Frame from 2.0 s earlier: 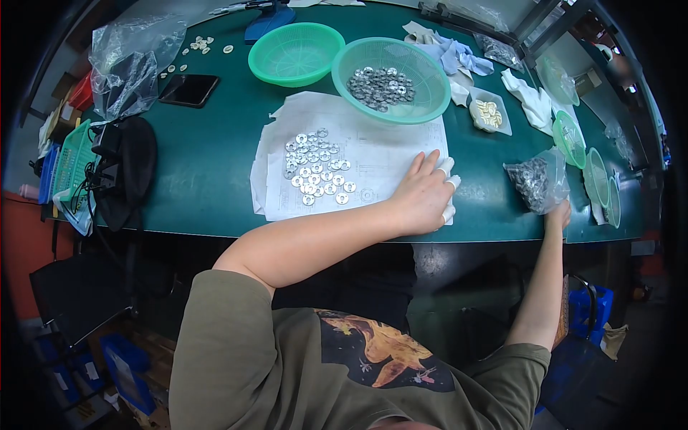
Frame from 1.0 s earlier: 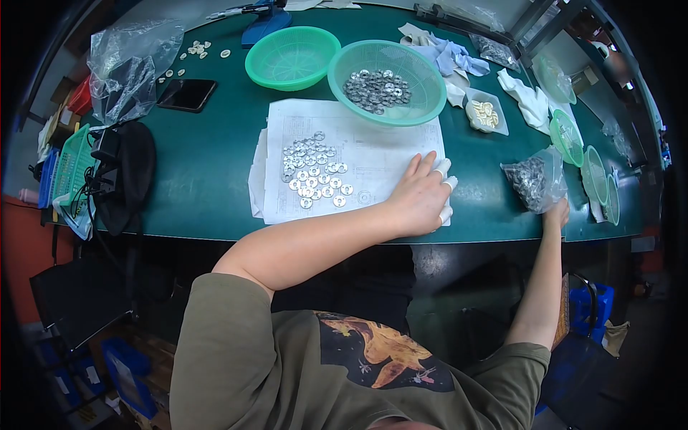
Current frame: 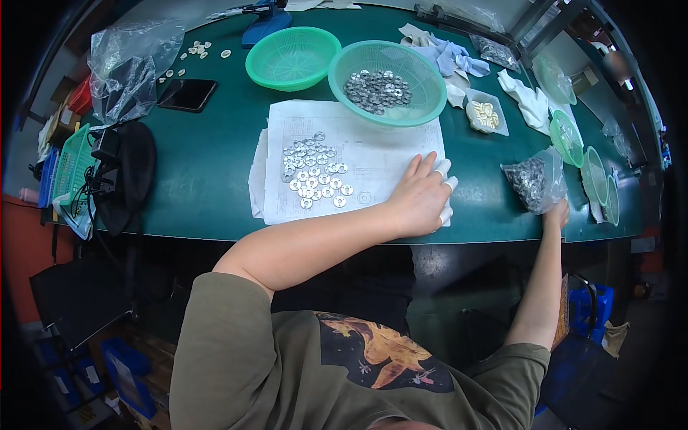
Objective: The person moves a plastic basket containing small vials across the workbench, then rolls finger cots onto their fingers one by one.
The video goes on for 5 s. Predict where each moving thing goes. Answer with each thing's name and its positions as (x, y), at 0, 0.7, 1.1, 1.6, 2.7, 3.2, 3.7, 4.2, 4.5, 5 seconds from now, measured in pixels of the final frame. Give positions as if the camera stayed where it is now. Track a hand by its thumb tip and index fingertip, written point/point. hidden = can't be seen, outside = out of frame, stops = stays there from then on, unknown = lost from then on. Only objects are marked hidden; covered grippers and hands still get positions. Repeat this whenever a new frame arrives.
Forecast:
clear plastic bag of metal discs: (534, 181) (534, 181) (534, 181) (534, 181) (534, 181) (534, 181) (534, 181) (534, 181) (535, 176) (512, 164)

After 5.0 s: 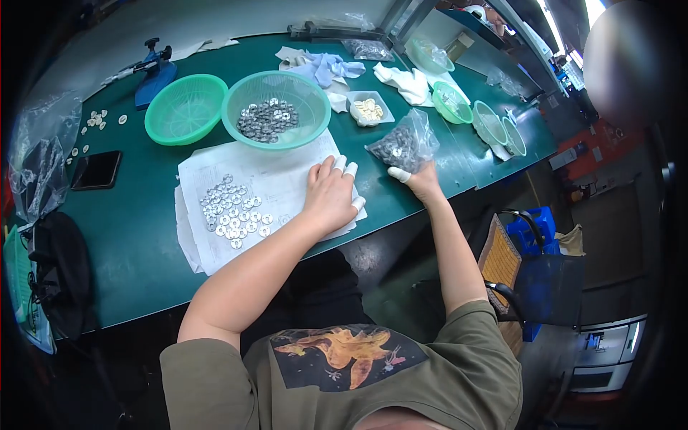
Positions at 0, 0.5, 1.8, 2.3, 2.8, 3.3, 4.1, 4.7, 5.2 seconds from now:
clear plastic bag of metal discs: (404, 144) (381, 114) (388, 117) (391, 115) (394, 112) (390, 119) stops
left hand: (358, 200)/(350, 166) (358, 200)/(349, 166) (358, 200)/(350, 166) (358, 197)/(349, 165) (330, 175)/(333, 161) (319, 165)/(315, 148) (315, 164)/(313, 144) (361, 165)/(354, 149) (362, 163)/(358, 149)
right hand: (389, 171)/(407, 139) (365, 139)/(384, 113) (384, 129)/(397, 112) (386, 125)/(399, 115) (353, 152)/(358, 142) (400, 169)/(412, 158) (338, 159)/(343, 146) (378, 145)/(365, 141) (374, 145)/(357, 148)

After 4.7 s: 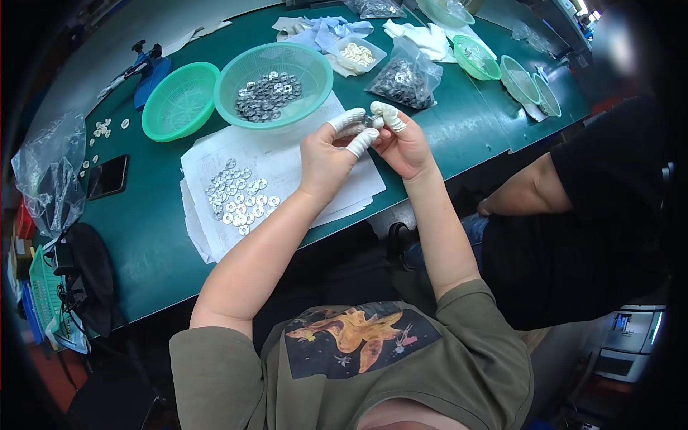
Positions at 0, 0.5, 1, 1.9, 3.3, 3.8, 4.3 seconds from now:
small silver metal disc: (368, 121) (366, 122) (360, 119) (367, 129) (351, 143) hidden hidden
left hand: (370, 134)/(361, 116) (370, 132)/(365, 116) (362, 130)/(352, 113) (368, 139)/(363, 126) (342, 151)/(343, 140) (354, 170)/(349, 151) (359, 171)/(347, 153)
right hand: (389, 109)/(374, 105) (384, 109)/(365, 115) (372, 113)/(358, 131) (378, 113)/(363, 113) (351, 130)/(350, 125) stops

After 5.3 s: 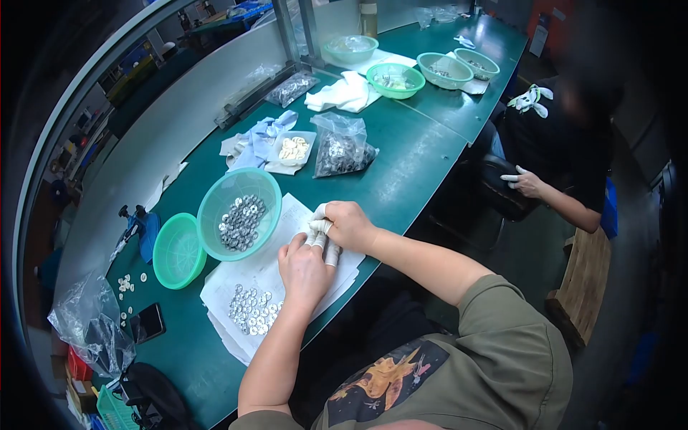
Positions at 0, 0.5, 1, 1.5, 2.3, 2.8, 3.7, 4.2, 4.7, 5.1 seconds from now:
right hand: (317, 225)/(317, 222) (312, 230)/(314, 227) (313, 236)/(314, 231) stops

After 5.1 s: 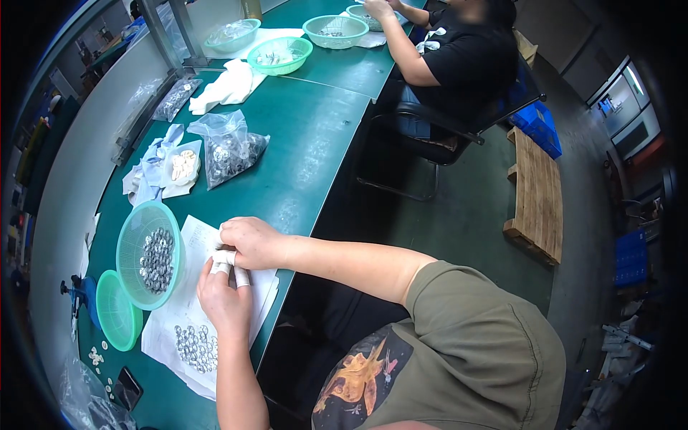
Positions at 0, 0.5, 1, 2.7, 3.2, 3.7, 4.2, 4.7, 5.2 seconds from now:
left hand: (238, 269)/(229, 262) (237, 269)/(229, 263) (236, 269)/(229, 263) (237, 268)/(229, 264) (237, 269)/(230, 268) (236, 268)/(230, 266) (237, 269)/(230, 265) (237, 267)/(230, 262) (247, 279)/(236, 272)

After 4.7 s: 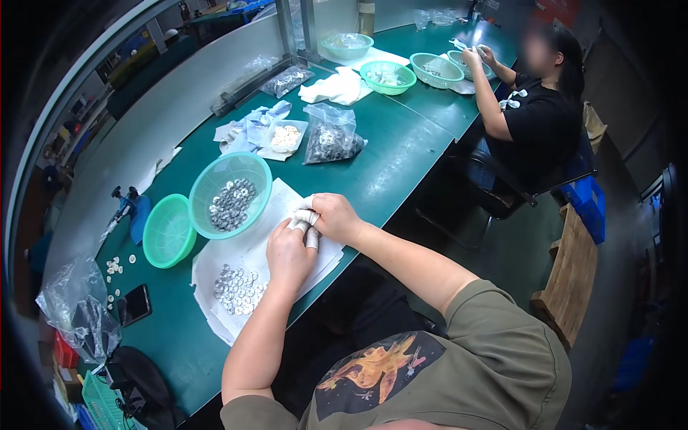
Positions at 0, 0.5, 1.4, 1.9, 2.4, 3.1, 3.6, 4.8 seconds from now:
left hand: (312, 231)/(306, 225) (319, 243)/(310, 235) stops

